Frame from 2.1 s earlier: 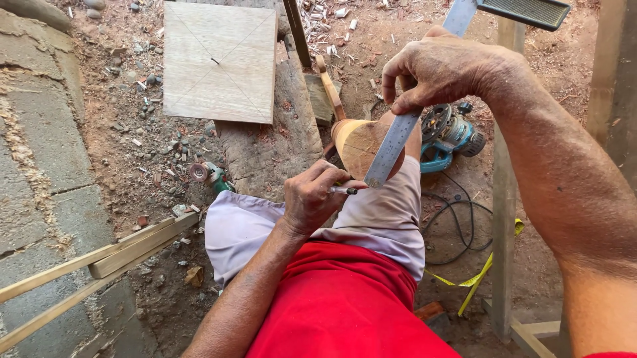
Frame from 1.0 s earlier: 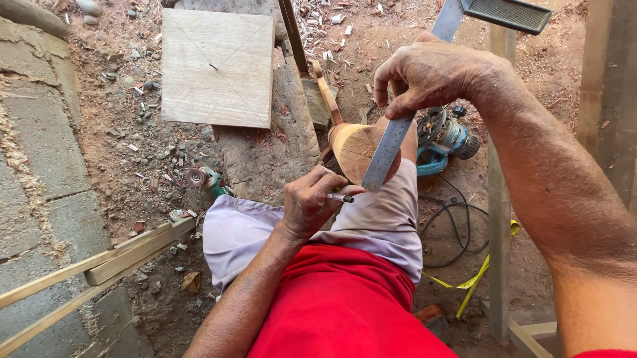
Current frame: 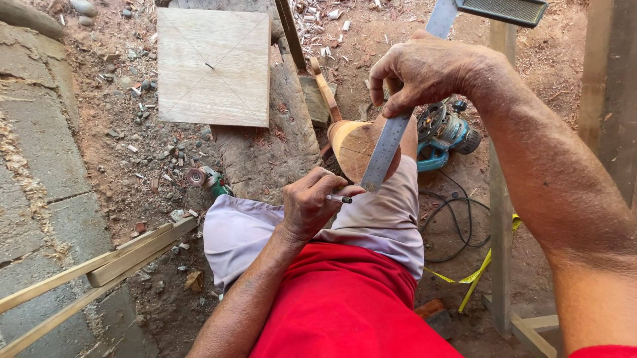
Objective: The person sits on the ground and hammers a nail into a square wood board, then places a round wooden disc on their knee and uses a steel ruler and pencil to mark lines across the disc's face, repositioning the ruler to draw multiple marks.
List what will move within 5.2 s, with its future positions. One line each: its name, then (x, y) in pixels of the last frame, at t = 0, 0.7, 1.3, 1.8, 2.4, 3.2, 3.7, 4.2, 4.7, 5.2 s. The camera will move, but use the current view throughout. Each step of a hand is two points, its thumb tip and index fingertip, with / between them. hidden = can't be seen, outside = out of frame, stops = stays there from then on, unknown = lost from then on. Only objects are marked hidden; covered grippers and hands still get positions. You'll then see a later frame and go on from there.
steel try square ruler: (394, 129) (395, 131) (394, 133) (415, 153) (423, 194) (422, 191) stops
pen with black end cap: (332, 198) (332, 197) (330, 196) (321, 192) (330, 185) (340, 187) (337, 182) stops
left hand: (359, 190)/(340, 186) (360, 192)/(340, 187) (360, 194)/(341, 186) (352, 184)/(343, 176) (364, 176)/(362, 162) (371, 180)/(366, 160) (366, 178)/(360, 156) stops
right hand: (390, 118)/(383, 104) (391, 120)/(386, 106) (392, 122)/(386, 107) (430, 140)/(425, 130) (437, 191)/(431, 181) (436, 187)/(428, 180) stops

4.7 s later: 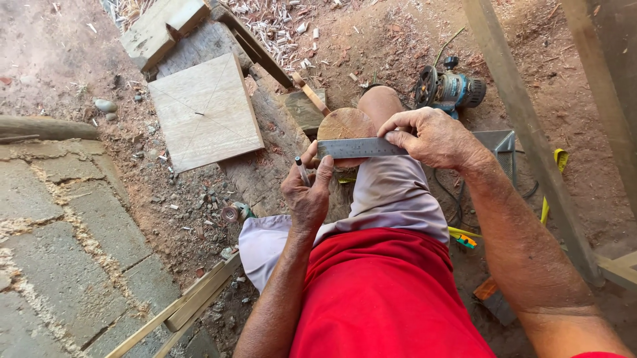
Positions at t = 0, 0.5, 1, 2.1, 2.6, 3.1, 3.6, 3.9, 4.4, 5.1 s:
pen with black end cap: (304, 175) (304, 175) (303, 175) (306, 173) (307, 173) (293, 171) (300, 138) (302, 131) stops
left hand: (327, 160)/(316, 142) (327, 159)/(316, 142) (328, 160)/(317, 144) (327, 159)/(316, 141) (332, 161)/(316, 140) (310, 159)/(303, 143) (323, 131)/(330, 123) (334, 132)/(332, 129) stops

